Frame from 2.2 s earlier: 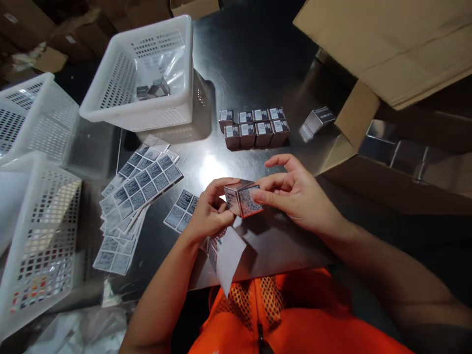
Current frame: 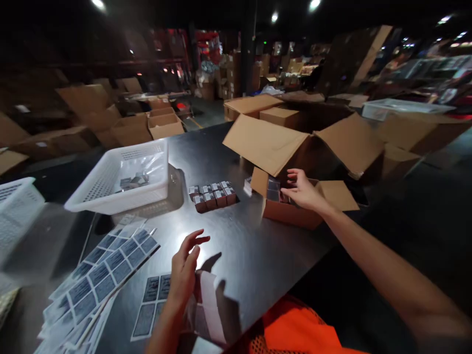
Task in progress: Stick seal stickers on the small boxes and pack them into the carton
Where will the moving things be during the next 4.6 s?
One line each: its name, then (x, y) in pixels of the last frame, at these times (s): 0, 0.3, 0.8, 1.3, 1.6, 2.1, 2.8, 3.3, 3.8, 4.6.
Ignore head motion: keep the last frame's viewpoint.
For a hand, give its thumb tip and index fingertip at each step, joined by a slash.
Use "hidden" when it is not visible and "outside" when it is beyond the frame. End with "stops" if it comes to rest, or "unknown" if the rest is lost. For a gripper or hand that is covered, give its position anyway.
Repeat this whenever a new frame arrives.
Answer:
small dark box: (200, 204) (200, 204) (200, 204) (200, 204) (199, 203) (203, 228) (208, 243) (215, 249) (217, 249) (185, 234)
sticker sheet with white backing: (206, 307) (203, 285) (195, 278) (187, 284) (195, 283) (198, 291) (207, 291) (207, 291) (207, 291) (204, 272)
left hand: (198, 242)/(201, 233) (182, 238)/(185, 233) (178, 235)/(182, 238) (173, 236)/(179, 237) (178, 237)/(179, 239) (181, 242)/(185, 233) (209, 251)/(204, 230) (212, 257)/(210, 234) (213, 257)/(212, 234) (192, 241)/(177, 225)
right hand: (282, 188)/(286, 175) (218, 256)/(215, 238) (199, 259)/(194, 255) (201, 262)/(199, 266) (198, 208)/(190, 188) (205, 233)/(213, 202) (221, 232)/(222, 229) (213, 239)/(213, 233) (213, 241)/(218, 225) (206, 272)/(207, 249)

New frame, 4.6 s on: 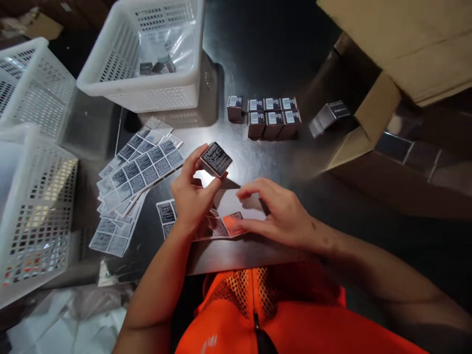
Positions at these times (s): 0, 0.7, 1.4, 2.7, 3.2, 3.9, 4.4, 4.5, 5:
small dark box: (215, 160) (209, 157) (212, 164) (248, 184) (248, 184) (248, 184) (248, 188) (246, 189) (242, 192)
sticker sheet with white backing: (232, 216) (221, 216) (222, 217) (245, 235) (245, 235) (245, 235) (225, 266) (233, 262) (238, 251)
left hand: (223, 174)/(206, 148) (216, 170)/(198, 145) (219, 177)/(206, 154) (244, 193)/(242, 170) (244, 194)/(242, 169) (246, 194)/(243, 171) (241, 201)/(236, 159) (238, 191)/(239, 166) (239, 189)/(238, 178)
right hand: (235, 218)/(242, 194) (236, 210)/(229, 202) (248, 241)/(244, 249) (257, 178)/(276, 156) (257, 180)/(276, 158) (256, 181)/(279, 159) (260, 187)/(249, 151) (257, 191)/(248, 152) (246, 207)/(235, 170)

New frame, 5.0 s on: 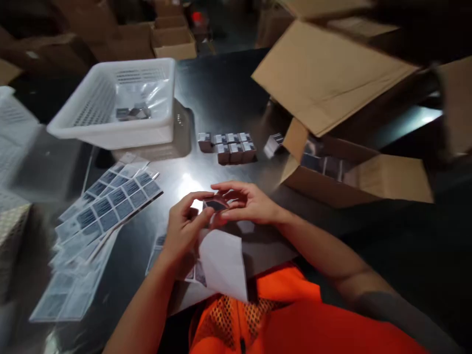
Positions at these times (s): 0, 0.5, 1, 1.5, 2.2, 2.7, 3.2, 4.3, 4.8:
small dark box: (216, 208) (348, 161) hidden hidden hidden hidden hidden hidden hidden
small dark box: (204, 142) (204, 142) (204, 142) (204, 142) (205, 142) (214, 198) (217, 191) (220, 203) (220, 203)
sticker sheet with white backing: (218, 264) (219, 258) (215, 233) (206, 236) (210, 237) (215, 253) (220, 277) (228, 266) (227, 266)
left hand: (213, 206)/(212, 197) (202, 204)/(207, 192) (188, 190)/(193, 184) (182, 186)/(183, 187) (191, 191)/(189, 194) (198, 202)/(197, 190) (212, 209)/(192, 175) (208, 216)/(216, 189) (211, 214)/(216, 189)
right hand: (220, 220)/(209, 190) (347, 159)/(362, 140) (265, 200)/(269, 171) (203, 215)/(198, 203) (204, 150)/(199, 111) (217, 198)/(215, 147) (218, 210)/(209, 202) (219, 198)/(228, 173) (218, 198)/(229, 175)

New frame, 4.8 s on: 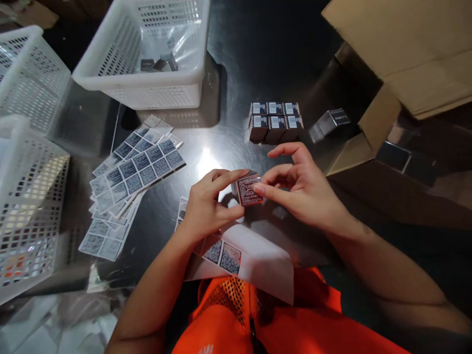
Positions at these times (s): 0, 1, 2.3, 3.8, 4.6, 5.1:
small dark box: (249, 190) (217, 165) (248, 193) (248, 195) (355, 172) (436, 154)
sticker sheet with white backing: (249, 262) (218, 225) (240, 267) (242, 269) (235, 239) (233, 235)
left hand: (236, 200)/(247, 172) (214, 179)/(210, 155) (239, 207)/(239, 177) (241, 205)/(243, 175) (221, 188)/(225, 188) (217, 180)/(223, 183)
right hand: (252, 187)/(269, 158) (235, 214)/(225, 210) (266, 189)/(281, 157) (247, 208)/(246, 162) unknown

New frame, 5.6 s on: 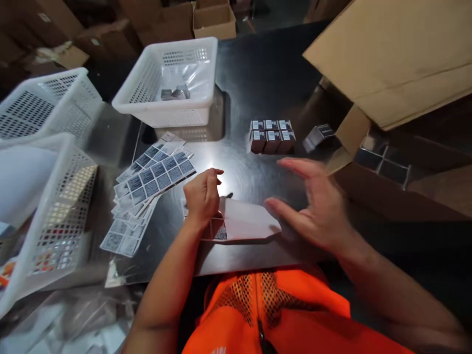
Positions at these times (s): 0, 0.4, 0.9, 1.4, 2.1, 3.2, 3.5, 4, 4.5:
small dark box: (257, 142) (257, 142) (257, 142) (255, 163) (254, 173) (251, 192) stops
sticker sheet with white backing: (240, 221) (236, 213) (243, 219) (250, 230) (251, 232) (259, 240) stops
left hand: (212, 168)/(224, 174) (214, 167)/(214, 175) (219, 175)/(214, 180) (227, 179)/(226, 177) (231, 183)/(230, 173) (244, 196)/(248, 178) (244, 198)/(249, 179) stops
right hand: (276, 195)/(288, 161) (234, 197)/(232, 187) (253, 156)/(250, 130) (259, 161)/(268, 121) (249, 185)/(282, 143) (261, 184)/(264, 157) (260, 186)/(266, 158) (259, 185)/(266, 160) (256, 184)/(269, 158)

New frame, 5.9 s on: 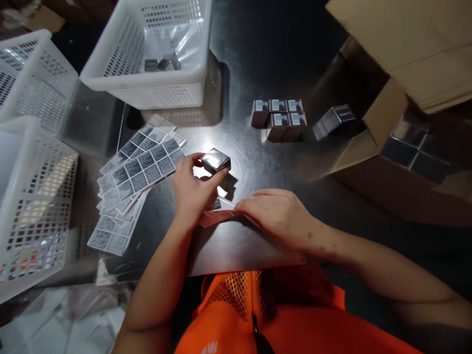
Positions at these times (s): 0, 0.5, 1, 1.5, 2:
small dark box: (215, 162) (242, 177) (256, 187) stops
sticker sheet with white backing: (221, 211) (258, 245) (264, 254) stops
left hand: (222, 170)/(205, 157) (238, 193)/(230, 165) (243, 201)/(243, 173) stops
right hand: (245, 207)/(236, 212) (279, 178)/(289, 169) (268, 182)/(285, 149) (267, 182)/(283, 152) (267, 183)/(285, 153)

